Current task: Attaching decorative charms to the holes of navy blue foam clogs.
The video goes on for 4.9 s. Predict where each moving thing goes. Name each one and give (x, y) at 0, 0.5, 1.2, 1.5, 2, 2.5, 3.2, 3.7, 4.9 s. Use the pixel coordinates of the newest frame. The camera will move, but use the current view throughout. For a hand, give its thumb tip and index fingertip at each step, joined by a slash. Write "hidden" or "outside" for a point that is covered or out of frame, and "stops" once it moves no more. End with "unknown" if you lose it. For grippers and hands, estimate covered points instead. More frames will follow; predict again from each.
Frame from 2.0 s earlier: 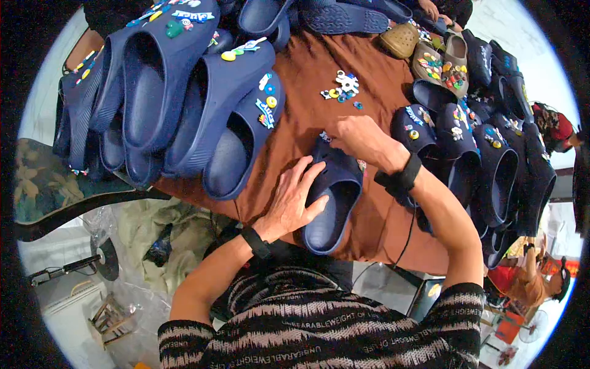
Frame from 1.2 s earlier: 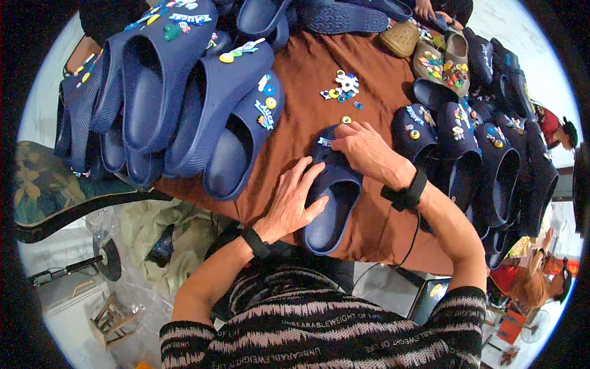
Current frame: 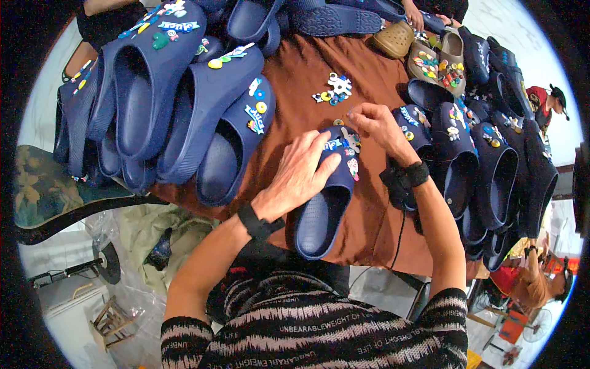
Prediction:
left hand: (337, 159)/(327, 134) (330, 156)/(333, 142) (329, 157)/(333, 144) (325, 155)/(330, 142) (328, 157)/(334, 144) (329, 156)/(334, 144) (334, 165)/(332, 149) (335, 177)/(335, 160) (332, 173)/(332, 158)
right hand: (349, 117)/(348, 122) (341, 128)/(343, 133) (338, 135)/(342, 129) (336, 129)/(340, 127) (344, 100)/(344, 93) (352, 96)/(349, 89) (343, 136)/(347, 130) (333, 131)/(333, 123) (350, 135)/(353, 125)

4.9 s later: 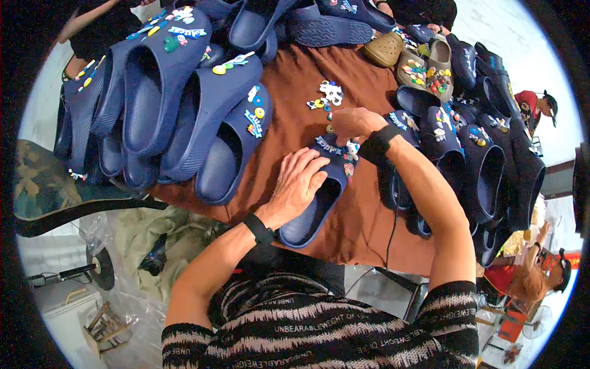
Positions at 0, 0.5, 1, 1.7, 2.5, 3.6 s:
round blue charm: hidden hidden (346, 128) hidden hidden (344, 145)
right hand: (341, 141)/(343, 131) (341, 142)/(335, 135) (347, 128)/(350, 129) (345, 146)/(343, 144) (344, 150)/(357, 142) (345, 154)/(342, 137)

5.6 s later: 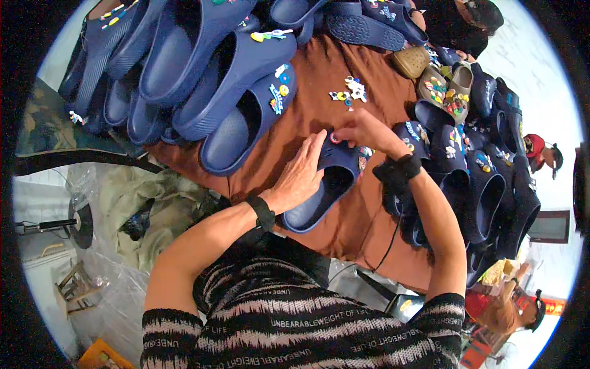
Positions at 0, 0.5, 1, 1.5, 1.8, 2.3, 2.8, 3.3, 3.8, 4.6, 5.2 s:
small blue charm: hidden hidden hidden hidden hidden (349, 104) (349, 104) (351, 104) (354, 104) (353, 113) (350, 117)
left hand: (319, 170)/(320, 130) (320, 169)/(322, 132) (317, 170)/(325, 136) (321, 171)/(329, 143) (320, 171)/(322, 138) (317, 171)/(319, 137) (320, 171)/(323, 140) (320, 171)/(325, 141) (320, 170)/(324, 141) (324, 177)/(328, 147) (325, 177)/(322, 141)
right hand: (335, 134)/(339, 136) (331, 148)/(337, 144) (335, 133)/(342, 134) (354, 115)/(350, 108) (351, 117)/(347, 109) (354, 115)/(359, 111) (355, 117)/(352, 112) (347, 107)/(350, 101) (356, 106)/(353, 110) (355, 115)/(354, 113) (348, 116)/(357, 126)

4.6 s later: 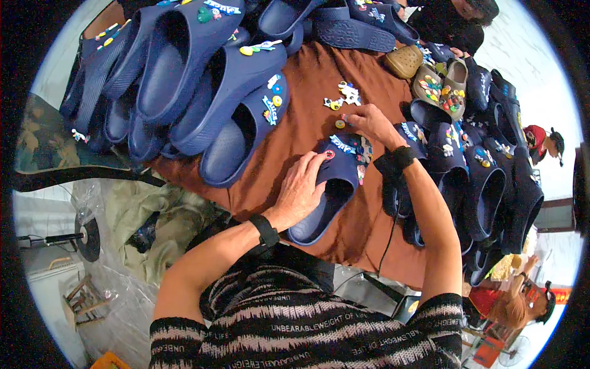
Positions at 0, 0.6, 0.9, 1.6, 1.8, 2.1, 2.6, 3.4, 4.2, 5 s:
round yellow charm: (339, 124) (339, 124) (339, 124) (341, 121) (341, 120) (335, 123) (322, 159) (322, 166) stops
small blue charm: (345, 117) (342, 122) (337, 120) (329, 118) stops
right hand: (347, 119)/(347, 117) (339, 121)/(351, 129) (327, 153)/(331, 156) (337, 127)/(339, 117) (341, 123)/(337, 117) (339, 123)/(335, 124) (327, 162)/(326, 155) (328, 167)/(325, 162) (335, 189)/(326, 168) (331, 193)/(330, 163)

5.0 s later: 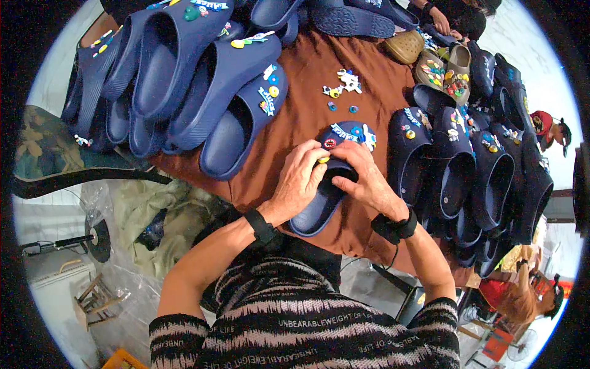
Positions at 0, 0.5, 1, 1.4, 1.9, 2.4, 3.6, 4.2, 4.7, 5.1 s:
small blue-backed charm: (353, 109) (353, 109) (355, 113) (356, 116) (330, 149) hidden hidden (342, 152) (334, 155) hidden
left hand: (324, 170)/(321, 149) (323, 172)/(327, 157) (321, 175)/(323, 152) (327, 175)/(325, 154) (327, 175)/(324, 159) stops
right hand: (335, 182)/(333, 152) (339, 174)/(341, 148) (355, 112)/(350, 100) (357, 112)/(359, 106) (341, 153)/(336, 147) (345, 159)/(336, 156) (310, 145)/(307, 138) (341, 145)/(345, 146) (333, 151)/(341, 154) (335, 157)/(339, 151)

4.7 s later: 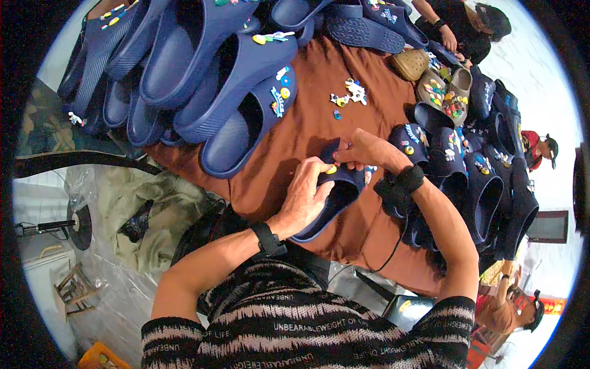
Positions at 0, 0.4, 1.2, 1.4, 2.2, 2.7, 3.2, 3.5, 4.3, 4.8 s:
left hand: (330, 184)/(328, 168) (328, 184)/(326, 167) (327, 184)/(327, 168) (327, 184)/(326, 168) (330, 190)/(329, 174) (340, 191)/(339, 166) (333, 160)/(335, 151) (336, 151)/(341, 146) (336, 152)/(339, 141) (337, 161)/(336, 144)
right hand: (336, 159)/(343, 162) (337, 165)/(341, 159) (343, 168)/(339, 164) (336, 187)/(340, 167) (356, 167)/(361, 150) (366, 191)/(372, 175) (376, 173)/(376, 164) (372, 154)/(374, 142) (383, 157)/(383, 145) (374, 158)/(376, 143)

